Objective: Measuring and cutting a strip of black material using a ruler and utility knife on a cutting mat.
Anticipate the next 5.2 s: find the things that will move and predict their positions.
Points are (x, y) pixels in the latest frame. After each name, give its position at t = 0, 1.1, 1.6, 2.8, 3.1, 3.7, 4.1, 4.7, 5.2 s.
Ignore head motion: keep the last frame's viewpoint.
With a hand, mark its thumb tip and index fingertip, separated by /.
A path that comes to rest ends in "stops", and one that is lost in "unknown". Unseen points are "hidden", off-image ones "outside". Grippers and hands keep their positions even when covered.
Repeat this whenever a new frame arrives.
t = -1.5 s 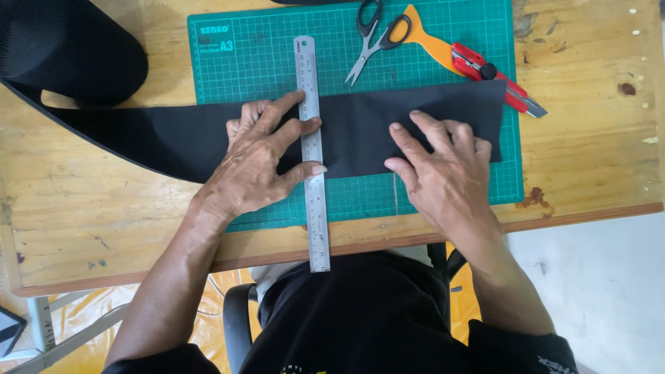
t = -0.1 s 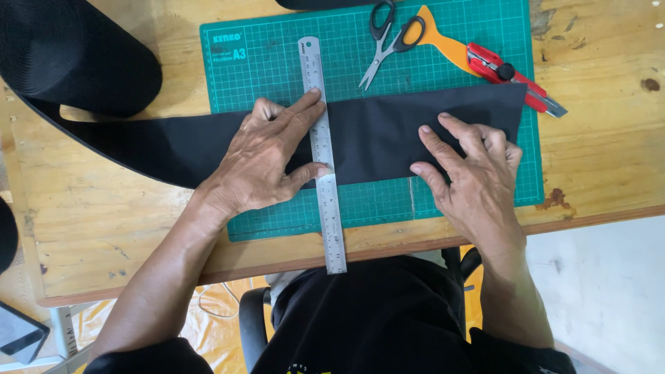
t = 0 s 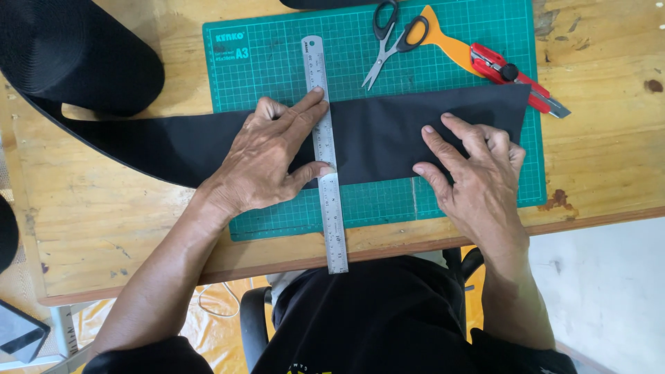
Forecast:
left hand: (332, 172)/(325, 102) (332, 192)/(325, 104) stops
right hand: (414, 166)/(422, 133) (356, 220)/(421, 128) (331, 268)/(368, 151) (336, 282)/(364, 156) stops

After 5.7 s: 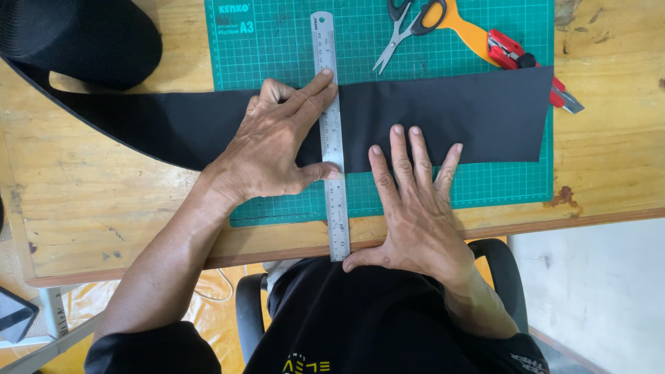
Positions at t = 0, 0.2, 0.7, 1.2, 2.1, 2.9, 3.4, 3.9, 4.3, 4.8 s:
left hand: (340, 180)/(335, 85) (340, 180)/(335, 85) (340, 179)/(335, 84) (340, 180)/(335, 85) (339, 180)/(334, 84) (340, 180)/(335, 85) (339, 180)/(334, 86) (340, 181)/(333, 87) (337, 182)/(331, 103) (335, 193)/(330, 96)

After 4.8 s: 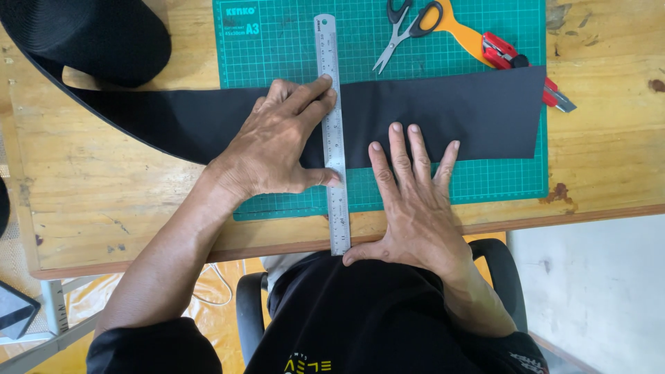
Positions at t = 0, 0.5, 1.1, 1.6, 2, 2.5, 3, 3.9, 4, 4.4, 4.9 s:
red utility knife: (522, 61) (522, 61) (522, 61) (560, 69) (657, 128) (438, 176) (383, 137) (357, 123) (356, 122) (345, 120) (338, 121)
left hand: (336, 188)/(332, 94) (336, 193)/(334, 94) (343, 193)/(336, 94) (342, 194)/(335, 101) (346, 180)/(335, 104) (335, 165)/(334, 107) (333, 166)/(333, 105) stops
right hand: (339, 262)/(372, 142) (342, 268)/(373, 144) (550, 88)/(561, 62) (576, 67)/(595, 65) outside (424, 179)/(437, 143) (379, 136)/(378, 86) (359, 127)/(354, 93) (360, 128)/(350, 93) (355, 128)/(345, 92) (352, 130)/(344, 90)

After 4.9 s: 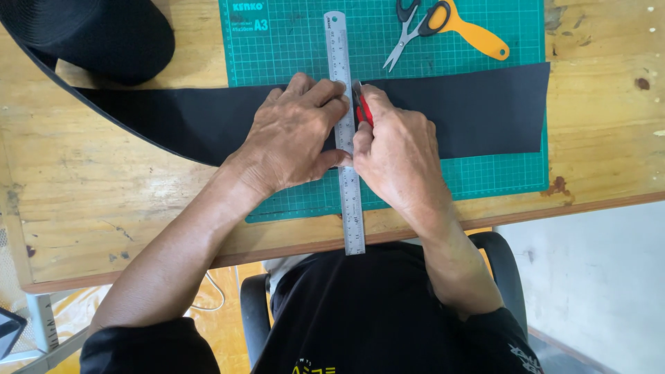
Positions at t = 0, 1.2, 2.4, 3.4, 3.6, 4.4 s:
red utility knife: (365, 116) (363, 132) (364, 165) (370, 207) (371, 209) (381, 123)
right hand: (369, 126)/(360, 87) (357, 144)/(362, 87) (361, 180)/(364, 122) (365, 223)/(368, 161) (367, 230)/(369, 167) (376, 134)/(382, 80)

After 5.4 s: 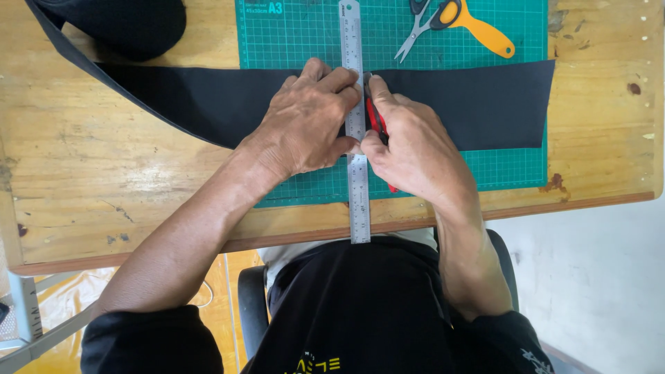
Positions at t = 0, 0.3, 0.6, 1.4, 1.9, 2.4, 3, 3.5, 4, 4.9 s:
steel ruler: (355, 121) (356, 121) (356, 121) (356, 120) (356, 120) (354, 123) (354, 121) (357, 123) (358, 123) (363, 132)
red utility knife: (376, 125) (378, 147) (379, 164) (382, 203) (451, 172) (563, 121) (573, 121) (614, 120) (588, 94) hidden
rectangular piece of black material: hidden hidden hidden hidden hidden (454, 113) (461, 119) (502, 105) (487, 102) (491, 60)
left hand: (356, 154)/(356, 98) (353, 152)/(356, 92) (355, 153)/(355, 95) (356, 153)/(356, 96) (355, 154)/(355, 95) (352, 156)/(354, 93) (353, 155)/(353, 91) (354, 155)/(354, 90) (355, 156)/(358, 90) (401, 91)/(366, 39)
right hand: (373, 132)/(371, 80) (375, 156)/(374, 101) (375, 177)/(376, 121) (380, 216)/(377, 157) (455, 195)/(463, 135) (522, 130)/(551, 131) (538, 134)/(560, 128) (574, 123)/(592, 135) (577, 101)/(582, 80) (587, 61)/(609, 54)

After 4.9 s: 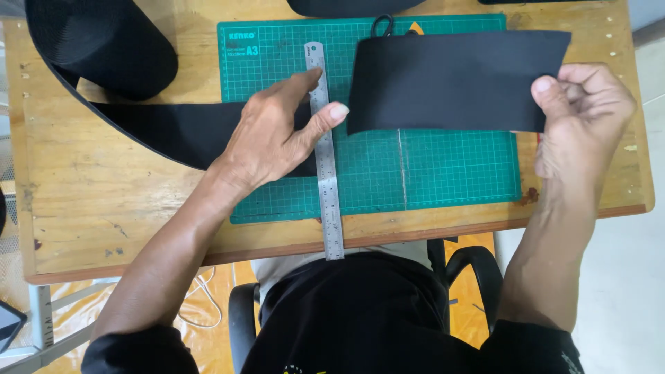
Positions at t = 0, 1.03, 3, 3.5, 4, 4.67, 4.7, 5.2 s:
roll of black material: (107, 44) (107, 44) hidden hidden (128, 77) (92, 85) stops
rectangular piece of black material: (455, 83) (351, 11) (375, 24) (375, 24) hidden hidden hidden hidden
left hand: (337, 115)/(318, 72) (282, 3)/(260, 17) unknown

